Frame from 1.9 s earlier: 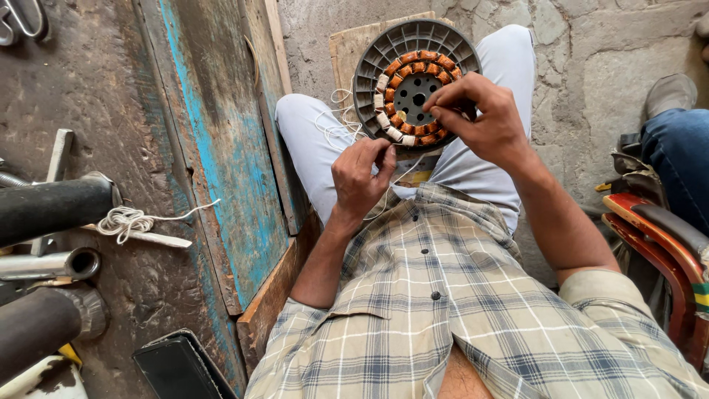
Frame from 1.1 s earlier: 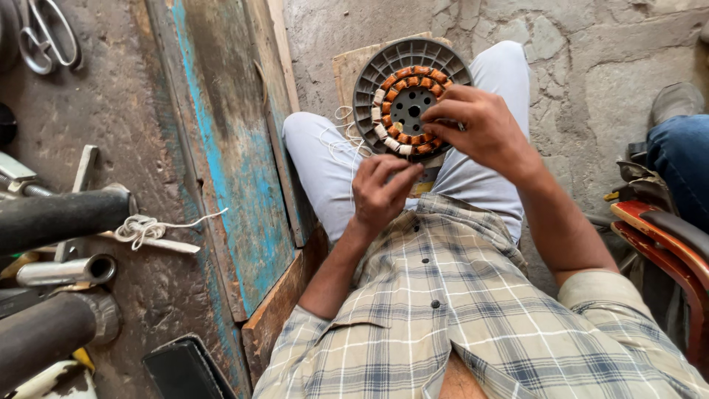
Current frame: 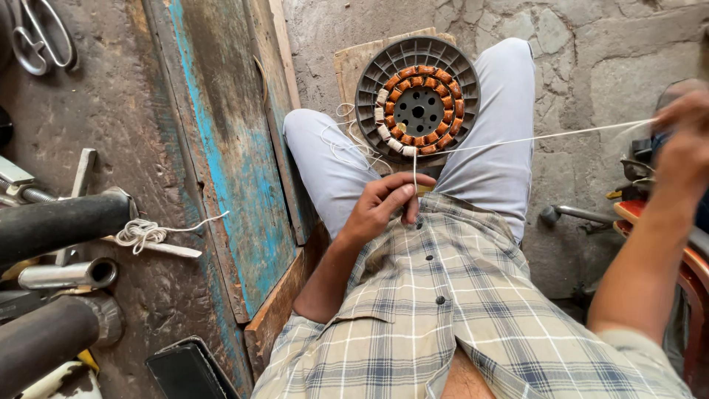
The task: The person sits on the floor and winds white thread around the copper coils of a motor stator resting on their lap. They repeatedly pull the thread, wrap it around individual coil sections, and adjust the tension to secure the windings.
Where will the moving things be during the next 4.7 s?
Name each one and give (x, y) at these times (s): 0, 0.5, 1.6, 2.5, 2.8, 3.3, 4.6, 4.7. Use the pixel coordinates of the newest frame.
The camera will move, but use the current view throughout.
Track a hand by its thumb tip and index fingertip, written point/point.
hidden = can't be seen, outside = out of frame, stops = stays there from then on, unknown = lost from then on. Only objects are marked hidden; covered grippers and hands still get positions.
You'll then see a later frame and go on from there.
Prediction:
long white binding thread: (465, 150) (426, 159) (428, 164) (468, 152) (431, 160) (438, 156) (464, 153) (464, 147)
left hand: (414, 190)/(433, 179) (420, 199)/(430, 193) (424, 204)/(432, 195) (427, 198)/(434, 191) (427, 197)/(433, 189) (426, 192)/(432, 185) (407, 190)/(412, 180) (407, 185)/(411, 176)
right hand: (645, 120)/(624, 125) (523, 156)/(510, 160) (496, 172)/(495, 169) (573, 99)/(589, 75) (484, 169)/(470, 159) (469, 163)/(473, 147) (559, 135)/(553, 136) (569, 119)/(571, 118)

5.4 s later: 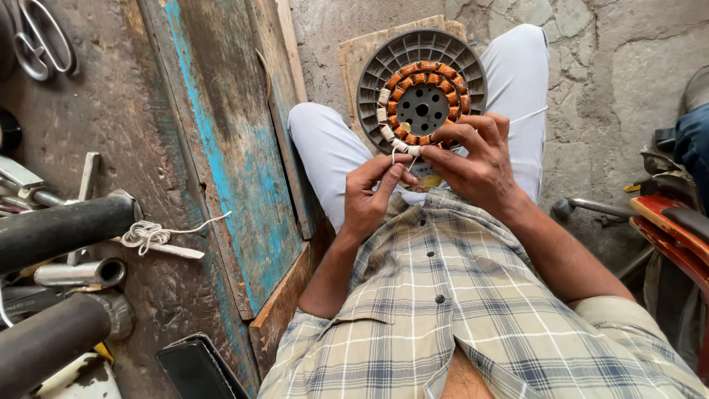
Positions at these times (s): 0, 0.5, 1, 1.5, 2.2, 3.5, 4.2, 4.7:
long white binding thread: (408, 162) (414, 154) (436, 150) (435, 155) (434, 137) (423, 131) (426, 126) (484, 149)
left hand: (400, 168)/(410, 157) (405, 163)/(413, 148) (411, 149)/(414, 132) (416, 161)/(418, 150) (414, 159)/(412, 147) (418, 158)/(409, 149) (416, 161)/(423, 151) (428, 167)/(423, 150)
right hand: (427, 160)/(424, 149) (415, 176)/(414, 166) (427, 171)/(431, 166) (426, 180)/(431, 176) (425, 152)/(432, 151) (416, 155)/(424, 148) (434, 137)/(440, 126) (574, 133)/(562, 143)

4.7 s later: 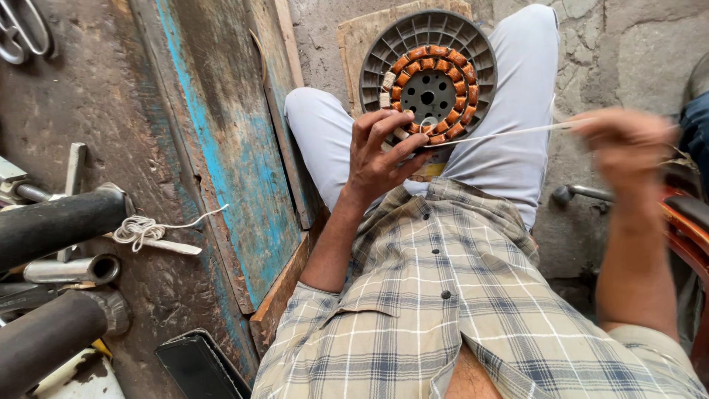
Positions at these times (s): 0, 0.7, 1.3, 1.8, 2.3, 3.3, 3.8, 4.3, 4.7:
long white binding thread: (487, 136) (455, 177) (451, 156) (454, 154) (432, 168) (426, 180) (428, 181) (430, 180) (419, 172)
left hand: (430, 155)/(425, 138) (422, 145)/(418, 137) (421, 140)/(419, 131) (418, 144)/(426, 136) (419, 146)/(422, 135) (421, 143)/(426, 135) (423, 148)/(425, 143) (428, 154)/(423, 146) (421, 143)/(420, 138)
right hand: (579, 120)/(566, 130) (451, 191)/(455, 185) (460, 233)/(453, 216) (453, 165)/(459, 157) (425, 197)/(422, 183) (435, 184)/(426, 200) (435, 186)/(429, 204) (446, 181)/(431, 204) (417, 225)/(416, 216)

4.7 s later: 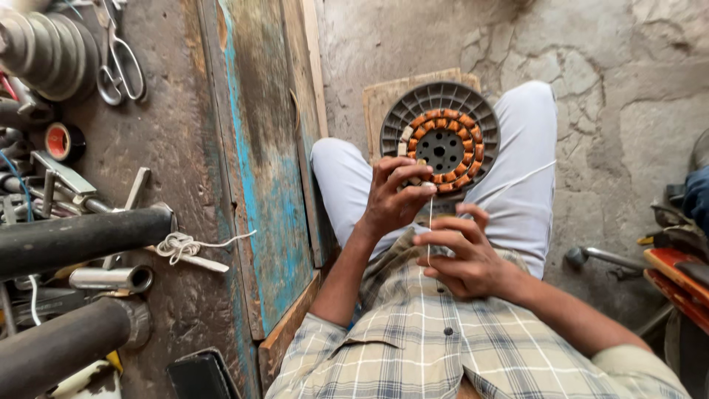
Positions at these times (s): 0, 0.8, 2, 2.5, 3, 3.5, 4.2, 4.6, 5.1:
long white binding thread: (430, 219) (474, 205) (448, 169) (436, 165) (426, 169) (419, 196) (409, 171) (407, 179) (418, 199)
left hand: (433, 193)/(431, 189) (443, 236)/(438, 204) (365, 186)/(344, 166) (310, 176)/(311, 172) (338, 173)/(340, 169) (362, 188)/(367, 190) (323, 174)/(320, 167) (331, 179)/(341, 185) (385, 197)/(390, 203)
right hand: (426, 270)/(426, 261) (548, 206)/(542, 210) (536, 171)/(540, 164) (556, 160)/(564, 152) (515, 172)/(522, 164) (485, 194)/(490, 182) (514, 174)/(520, 166) (494, 182)/(499, 175) (458, 209)/(462, 198)

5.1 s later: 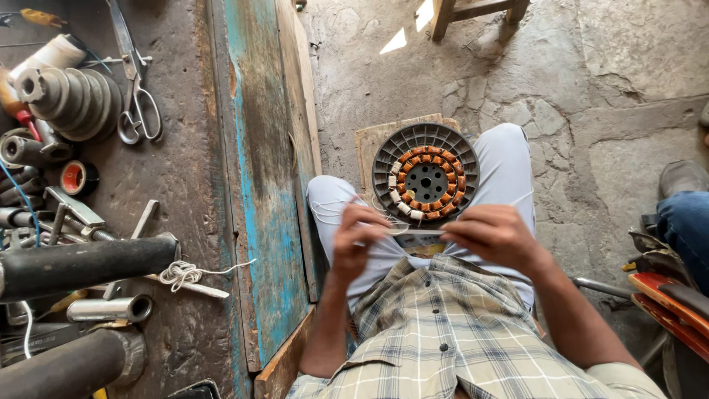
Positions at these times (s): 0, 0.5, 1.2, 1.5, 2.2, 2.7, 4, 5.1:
long white binding thread: (410, 231) (423, 234) (463, 232) (479, 230) (426, 232) (444, 237) (436, 249) (430, 244)
left hand: (378, 230)/(383, 235) (411, 240)/(411, 234) (393, 293)/(395, 294) (431, 287)/(425, 283) (434, 260)/(428, 251) (428, 255)/(436, 243) (427, 239)/(425, 233) (421, 240)/(416, 234)
right hand: (448, 240)/(451, 229) (445, 237)/(447, 227) (550, 162)/(556, 153) (601, 138)/(593, 133) (444, 248)/(438, 234) (463, 239)/(464, 227) (456, 224)/(465, 219) (451, 213)/(450, 193)

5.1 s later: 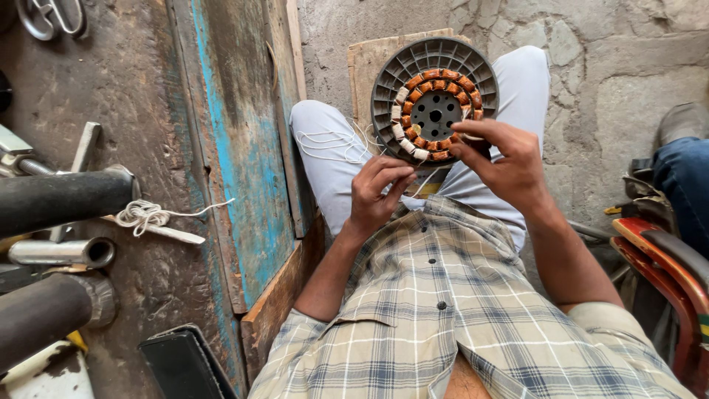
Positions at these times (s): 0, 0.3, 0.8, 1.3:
long white binding thread: (425, 183) (436, 181) (418, 172) (411, 193)
left hand: (416, 178)/(412, 171) (417, 204)/(412, 198) (426, 222)/(429, 205) (388, 238)/(392, 232)
right hand: (452, 150)/(454, 128) (449, 190)/(446, 172) (413, 230)/(401, 200) (417, 206)/(423, 186)

